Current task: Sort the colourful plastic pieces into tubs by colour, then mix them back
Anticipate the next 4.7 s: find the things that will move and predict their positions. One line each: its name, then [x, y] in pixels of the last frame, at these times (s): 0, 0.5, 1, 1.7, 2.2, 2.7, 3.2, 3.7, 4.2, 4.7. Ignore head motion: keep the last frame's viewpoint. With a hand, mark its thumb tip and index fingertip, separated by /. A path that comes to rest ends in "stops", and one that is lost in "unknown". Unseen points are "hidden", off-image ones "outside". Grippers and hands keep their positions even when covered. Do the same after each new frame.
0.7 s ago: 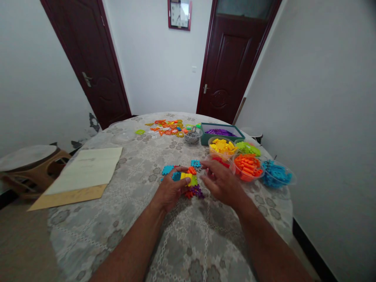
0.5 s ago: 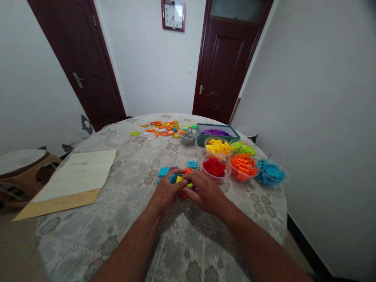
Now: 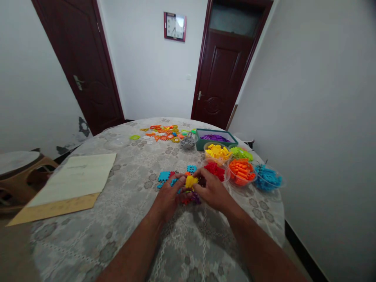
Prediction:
yellow plastic tile: [191, 182] [219, 151] hidden hidden hidden hidden hidden hidden hidden hidden
blue plastic tile: [175, 183] [177, 182] [185, 181] [274, 162] [265, 171] hidden hidden hidden hidden hidden
purple plastic tile: [194, 199] [194, 199] [194, 199] [194, 199] [194, 199] [192, 197] [187, 191] [188, 189] [185, 191] [189, 189]
solid lime green tile: [190, 186] [190, 186] [190, 186] [190, 186] [190, 186] [190, 186] [187, 183] [185, 184] [182, 186] [181, 187]
solid blue tile: [164, 176] [164, 176] [164, 176] [164, 176] [164, 176] [168, 176] [171, 177] [179, 178] [179, 183] [179, 184]
left hand: [186, 177]/[185, 177] [175, 178]/[177, 174] [188, 179]/[184, 175] [162, 172]/[159, 170] [163, 173]/[161, 171] [184, 201]/[175, 175] [182, 203]/[178, 177] [174, 193]/[180, 179] [178, 195]/[180, 181] [177, 191]/[179, 182]
right hand: [196, 184]/[193, 179] [220, 147]/[220, 143] [192, 180]/[189, 179] [281, 162]/[280, 160] [278, 160]/[276, 163] [198, 192]/[193, 181] [190, 196]/[188, 187] [187, 194]/[185, 186] [184, 195]/[182, 188] [187, 192]/[185, 187]

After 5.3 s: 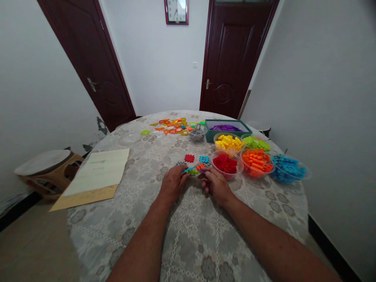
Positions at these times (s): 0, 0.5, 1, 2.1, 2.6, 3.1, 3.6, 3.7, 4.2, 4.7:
purple plastic tile: [201, 172] [205, 172] [203, 173] [204, 172] [197, 176] [208, 174] [218, 128] hidden hidden hidden
solid lime green tile: [194, 172] [196, 171] [194, 172] [194, 171] [183, 163] [167, 155] [173, 157] [176, 157] [186, 157] [254, 129]
lime green lattice tile: hidden hidden hidden hidden [178, 181] [170, 175] [173, 177] [175, 178] [178, 181] [178, 181]
solid blue tile: [188, 170] [186, 170] [184, 170] [181, 171] [170, 165] [157, 164] [162, 165] [163, 165] [170, 166] [170, 165]
dark orange lattice tile: hidden hidden hidden hidden hidden [165, 183] [169, 185] [170, 185] [172, 188] [172, 187]
left hand: [187, 175]/[189, 170] [188, 174]/[189, 170] [188, 174]/[189, 168] [190, 174]/[189, 170] [180, 166]/[179, 164] [169, 159]/[167, 160] [174, 161]/[173, 162] [175, 162]/[174, 162] [181, 165]/[179, 163] [182, 165]/[179, 162]
right hand: [205, 173]/[200, 171] [207, 170]/[202, 170] [205, 170]/[200, 173] [207, 167]/[201, 171] [201, 177]/[199, 173] [211, 177]/[203, 168] [220, 132]/[219, 126] [208, 143]/[206, 139] [192, 162]/[189, 160] [259, 131]/[258, 130]

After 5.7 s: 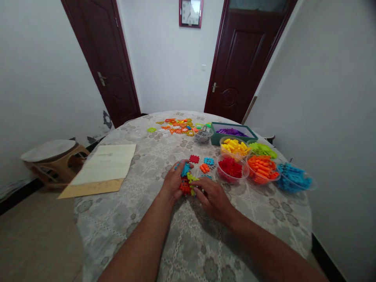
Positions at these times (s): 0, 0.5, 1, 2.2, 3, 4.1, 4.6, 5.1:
lime green lattice tile: [192, 183] [245, 155] [260, 145] hidden hidden hidden hidden hidden
solid blue tile: [186, 170] [183, 168] [187, 168] [255, 160] [289, 170] hidden hidden hidden
blue lattice tile: hidden hidden hidden [187, 176] [183, 176] [195, 182] [194, 174] [193, 172]
dark orange lattice tile: [184, 187] [181, 185] [184, 185] [185, 188] [183, 186] [198, 174] [235, 160] [235, 166]
left hand: [185, 159]/[188, 162] [180, 160]/[188, 161] [186, 161]/[193, 166] [192, 163]/[193, 168] [186, 160]/[190, 166] [197, 179]/[197, 167] [196, 170]/[191, 166] [194, 171]/[191, 166]
right hand: [196, 189]/[190, 186] [250, 157]/[245, 153] [272, 143]/[266, 139] [267, 163]/[261, 158] [304, 176]/[300, 171] unknown

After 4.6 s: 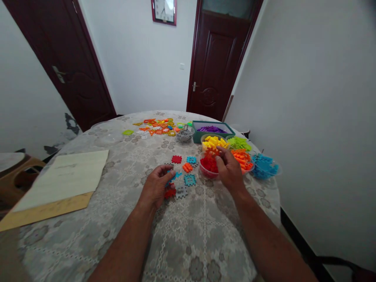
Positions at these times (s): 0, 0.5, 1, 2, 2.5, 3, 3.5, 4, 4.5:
blue lattice tile: [176, 176] [175, 174] [178, 174] [274, 150] [269, 160] [264, 162] hidden hidden hidden
grey lattice tile: [182, 192] [182, 192] [182, 192] [182, 192] [182, 192] [182, 192] [182, 192] [180, 190] [177, 183]
left hand: [176, 172]/[172, 168] [175, 173]/[171, 168] [179, 172]/[177, 172] [184, 194]/[185, 179] [179, 195]/[179, 180] [177, 192]/[176, 182] [171, 190]/[176, 180] [173, 195]/[180, 182] [178, 197]/[179, 185]
right hand: [216, 158]/[214, 149] [223, 161]/[214, 155] [194, 177]/[188, 170] [281, 153]/[279, 149] [279, 163]/[276, 159] [283, 166]/[275, 161] [191, 190]/[186, 179] [187, 188]/[187, 176] [184, 189]/[183, 177]

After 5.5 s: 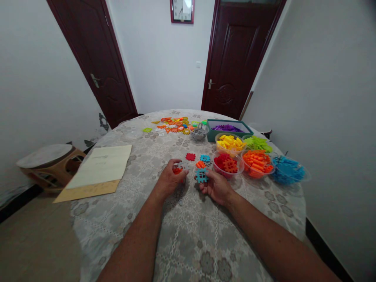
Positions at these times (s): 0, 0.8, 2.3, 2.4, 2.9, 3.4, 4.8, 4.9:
blue window-grid tile: [201, 175] [212, 162] [289, 153] [288, 155] [297, 162] hidden hidden hidden
solid orange tile: [177, 170] [179, 174] [182, 166] stops
grey lattice tile: [184, 166] [189, 174] [190, 175] [190, 174] [189, 174] hidden [198, 128] [195, 133]
right hand: [204, 173]/[201, 174] [218, 164]/[215, 160] [296, 157]/[298, 151] [297, 159]/[298, 154] [306, 162]/[306, 159] [267, 164]/[264, 161] [204, 129]/[200, 125] [203, 134]/[198, 131]

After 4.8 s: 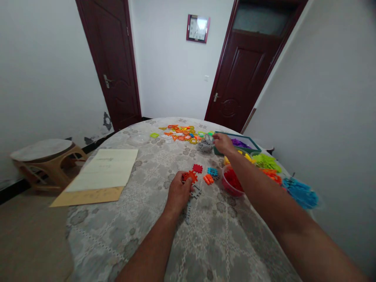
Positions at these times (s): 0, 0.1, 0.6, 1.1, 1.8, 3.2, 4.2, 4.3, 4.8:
solid orange tile: [190, 177] [191, 178] [204, 179] [230, 187] [267, 176] hidden hidden hidden hidden
grey open-frame tile: hidden hidden hidden [197, 189] [197, 186] [204, 185] [206, 161] [204, 145] [203, 144]
left hand: [194, 178]/[191, 177] [195, 178]/[191, 176] [201, 182]/[200, 178] [197, 196]/[196, 184] [195, 189]/[196, 178] [197, 181]/[199, 181] [192, 195]/[192, 184] [193, 192]/[193, 180] [195, 184]/[191, 165]
right hand: [215, 142]/[211, 137] [214, 146]/[208, 143] [208, 178]/[204, 175] [239, 188]/[235, 187] [277, 175]/[269, 170] [204, 196]/[203, 179] [208, 163]/[207, 159] [208, 149]/[207, 145] [200, 160]/[198, 161]

